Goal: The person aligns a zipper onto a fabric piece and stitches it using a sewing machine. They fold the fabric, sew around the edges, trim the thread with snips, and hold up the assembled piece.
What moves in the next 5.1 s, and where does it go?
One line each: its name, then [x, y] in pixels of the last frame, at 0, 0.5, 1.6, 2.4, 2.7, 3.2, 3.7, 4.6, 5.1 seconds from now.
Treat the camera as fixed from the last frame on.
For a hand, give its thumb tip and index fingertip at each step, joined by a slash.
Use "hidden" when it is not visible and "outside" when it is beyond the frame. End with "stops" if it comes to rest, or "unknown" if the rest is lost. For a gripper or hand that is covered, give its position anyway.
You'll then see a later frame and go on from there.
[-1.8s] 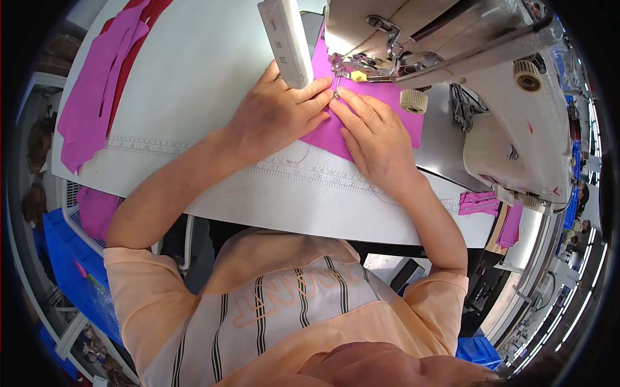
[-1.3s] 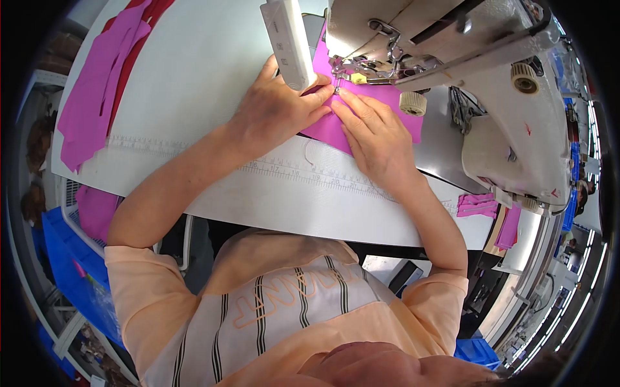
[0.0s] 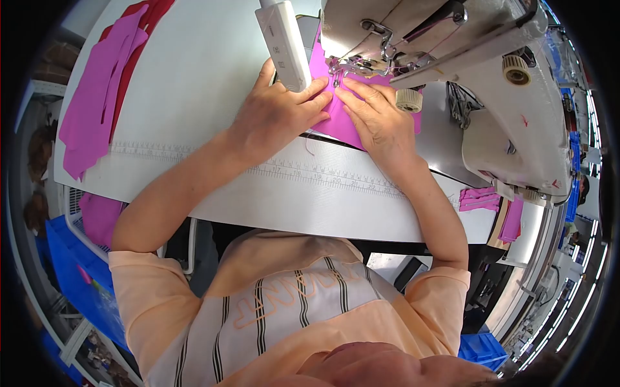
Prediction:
pink fabric panel with zipper: [341, 114] [339, 112] [363, 103] [366, 99] stops
left hand: [319, 113]/[326, 95] [318, 109]/[327, 91] [318, 129]/[325, 87] [315, 115]/[328, 100] [307, 111]/[329, 93] [307, 108]/[328, 91] [310, 106]/[324, 91] [301, 106]/[326, 85] [309, 108]/[332, 90]
right hand: [350, 108]/[341, 93] [351, 106]/[342, 90] [575, 158]/[572, 154] [577, 161]/[573, 156] [576, 162]/[572, 160] [577, 160]/[572, 157] [576, 164]/[572, 157] [577, 160]/[572, 156] [543, 199]/[540, 186]

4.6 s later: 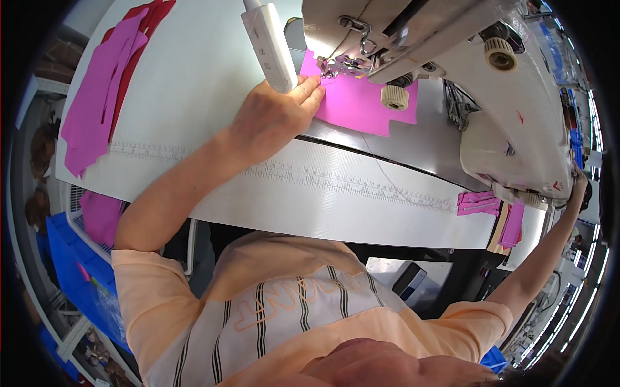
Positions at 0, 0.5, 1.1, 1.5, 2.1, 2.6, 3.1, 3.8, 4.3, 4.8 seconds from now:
pink fabric panel with zipper: [355, 99] [357, 98] [363, 107] [375, 131] [354, 140] [354, 133] [358, 97] [357, 102] [356, 97] [355, 98]
left hand: [294, 108]/[318, 87] [302, 109]/[324, 91] [295, 117]/[316, 101] [300, 138]/[330, 112] [292, 120]/[316, 91] [281, 107]/[300, 97] [302, 110]/[307, 104] [297, 103]/[320, 87] stops
right hand: [579, 163]/[574, 159] [543, 202]/[540, 189] [436, 68]/[445, 62] [426, 174]/[428, 179] [331, 83]/[338, 87] [328, 149]/[342, 111] [380, 155]/[375, 123] [386, 135]/[379, 115] [388, 136]/[378, 113] [391, 133]/[380, 112]

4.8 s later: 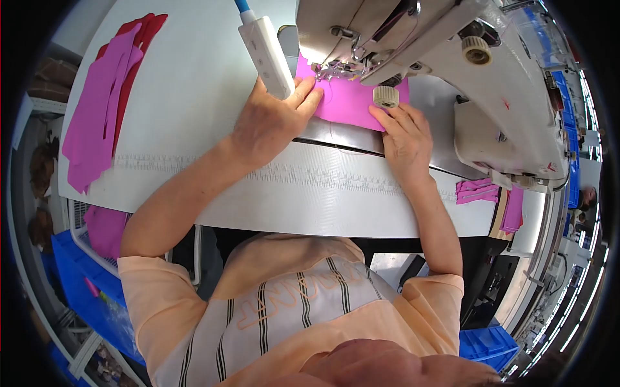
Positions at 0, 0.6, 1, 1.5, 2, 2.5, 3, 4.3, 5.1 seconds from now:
sewing machine handwheel: hidden [588, 196] [562, 158] [559, 166] [560, 166] [561, 167] [560, 164] [560, 164] [566, 165]
right hand: [386, 130]/[374, 110] [420, 154]/[419, 133] [570, 136]/[571, 137] [559, 141]/[557, 149] [561, 143]/[560, 147] [561, 143]/[560, 146] [561, 143]/[561, 146] [562, 142]/[561, 146] [566, 148]/[562, 153]

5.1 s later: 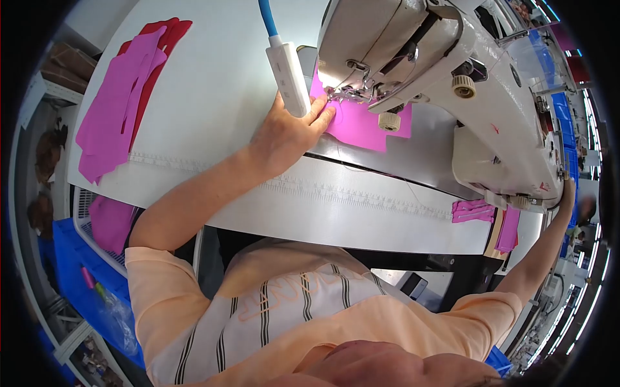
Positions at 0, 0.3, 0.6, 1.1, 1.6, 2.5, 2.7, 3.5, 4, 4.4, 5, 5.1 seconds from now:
right hand: [563, 169]/[559, 174] [560, 202]/[556, 192] [568, 179]/[562, 180] [566, 179]/[561, 178] [565, 212]/[558, 202] [563, 199]/[560, 187] [568, 191]/[565, 185] [566, 193]/[562, 185] [561, 208]/[558, 194] [568, 184]/[564, 181] [564, 199]/[562, 188] [563, 200]/[560, 188]

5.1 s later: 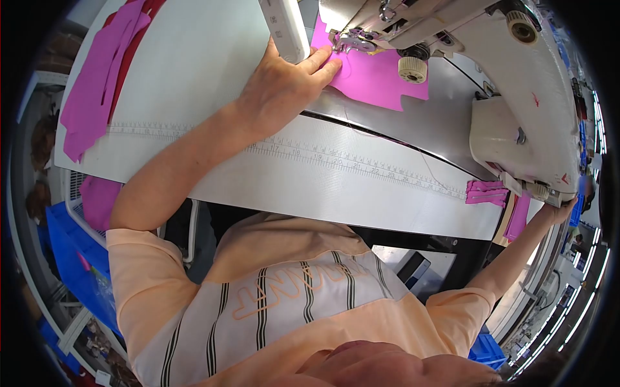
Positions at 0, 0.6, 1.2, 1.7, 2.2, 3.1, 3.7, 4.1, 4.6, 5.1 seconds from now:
pink fabric panel with zipper: [370, 74] [368, 75] [365, 81] [384, 104] [386, 115] stops
sewing machine handwheel: [577, 189] [576, 194] [594, 191] hidden hidden hidden [579, 188] stops
left hand: [309, 78]/[334, 59] [312, 79]/[336, 61] [311, 82]/[337, 60] [304, 93]/[335, 73] [298, 121]/[333, 110] [304, 85]/[330, 64] [309, 84]/[327, 66] stops
right hand: [576, 197]/[573, 184] [579, 206]/[580, 206] [443, 32]/[449, 28] [456, 106]/[465, 93] [445, 162]/[468, 135] [472, 177]/[500, 164] [578, 193]/[573, 185] stops

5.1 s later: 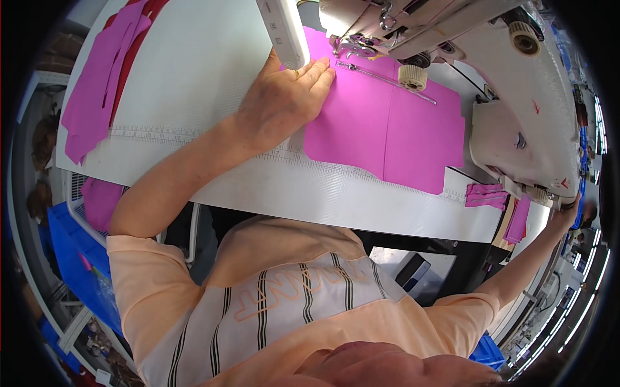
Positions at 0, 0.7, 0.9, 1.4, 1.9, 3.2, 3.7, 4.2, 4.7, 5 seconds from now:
right hand: [578, 192]/[572, 185] [582, 179]/[582, 176] [581, 177]/[581, 174] [582, 177]/[579, 174] [582, 171]/[577, 171] [584, 170]/[577, 174] [584, 170]/[579, 174] [584, 172]/[577, 176] [583, 171]/[574, 173] [565, 207]/[560, 197]

